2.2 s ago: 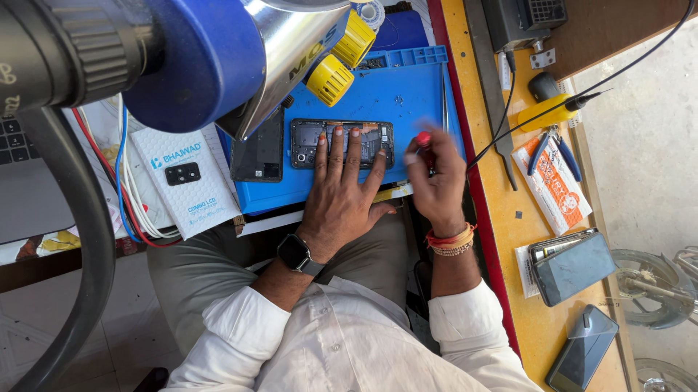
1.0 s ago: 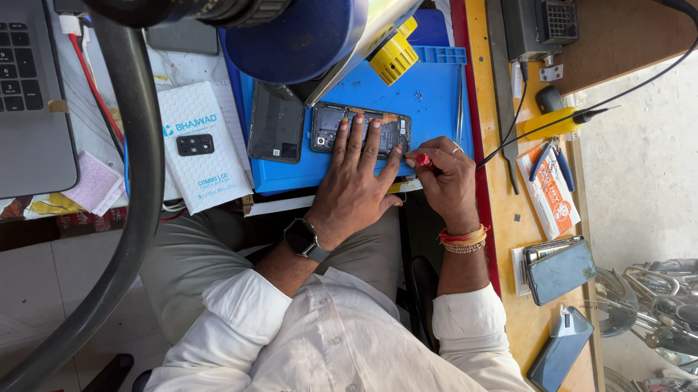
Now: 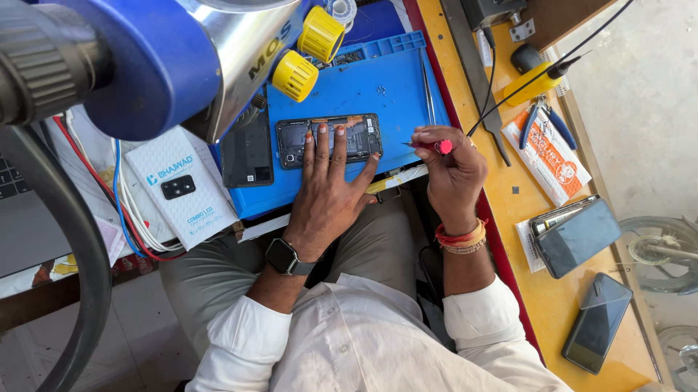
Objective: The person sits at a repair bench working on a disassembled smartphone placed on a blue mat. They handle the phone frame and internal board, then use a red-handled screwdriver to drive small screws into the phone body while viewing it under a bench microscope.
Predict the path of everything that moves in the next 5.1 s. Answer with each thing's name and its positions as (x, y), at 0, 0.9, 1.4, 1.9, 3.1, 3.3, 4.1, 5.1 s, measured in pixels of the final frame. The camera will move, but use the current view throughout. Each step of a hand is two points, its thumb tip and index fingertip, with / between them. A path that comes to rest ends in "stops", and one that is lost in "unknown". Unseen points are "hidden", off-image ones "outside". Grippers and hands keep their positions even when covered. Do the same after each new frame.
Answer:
red-handled screwdriver: (433, 146) (415, 143) (414, 143) (409, 143) (391, 151) (398, 154) (391, 153) (438, 93)
left hand: (376, 200)/(379, 156) (376, 198)/(377, 155) (376, 198)/(377, 156) (376, 197)/(376, 155) (372, 199)/(350, 141) (372, 199)/(351, 141) (375, 198)/(346, 137) (376, 196)/(348, 136)
right hand: (416, 145)/(424, 135) (406, 144)/(431, 116) (406, 145)/(428, 116) (403, 143)/(421, 116) (395, 141)/(395, 112) (381, 150)/(397, 117) (390, 140)/(395, 111) (427, 88)/(468, 59)

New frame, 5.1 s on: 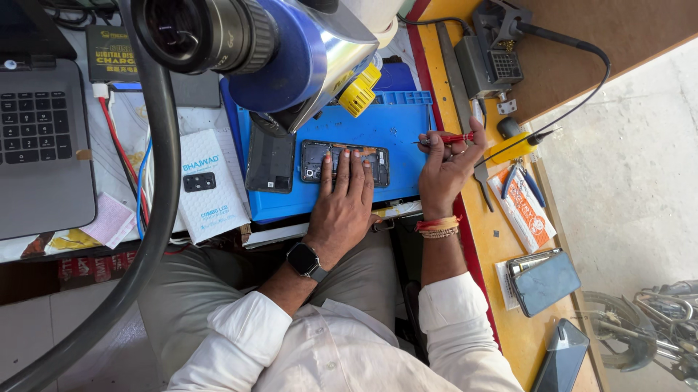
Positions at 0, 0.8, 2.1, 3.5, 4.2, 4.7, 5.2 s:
red-handled screwdriver: (445, 139) (437, 134) (426, 171) (409, 176) (402, 180) (403, 178) (404, 175)
right hand: (436, 135)/(472, 117) (427, 131)/(460, 113) (412, 171)/(444, 148) (400, 177)/(416, 157) (403, 169)/(410, 145) (404, 178)/(419, 145) (391, 173)/(405, 145)

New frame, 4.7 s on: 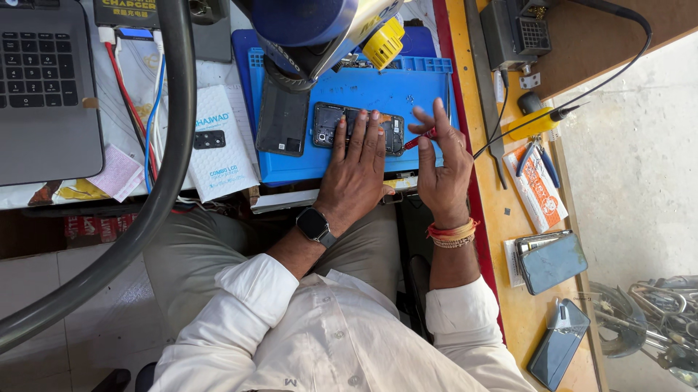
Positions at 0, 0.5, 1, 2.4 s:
red-handled screwdriver: (420, 139) (421, 136) (410, 136) (449, 90)
right hand: (421, 139)/(439, 104) (407, 134)/(425, 104) (397, 133)/(420, 103) (438, 90)/(482, 63)

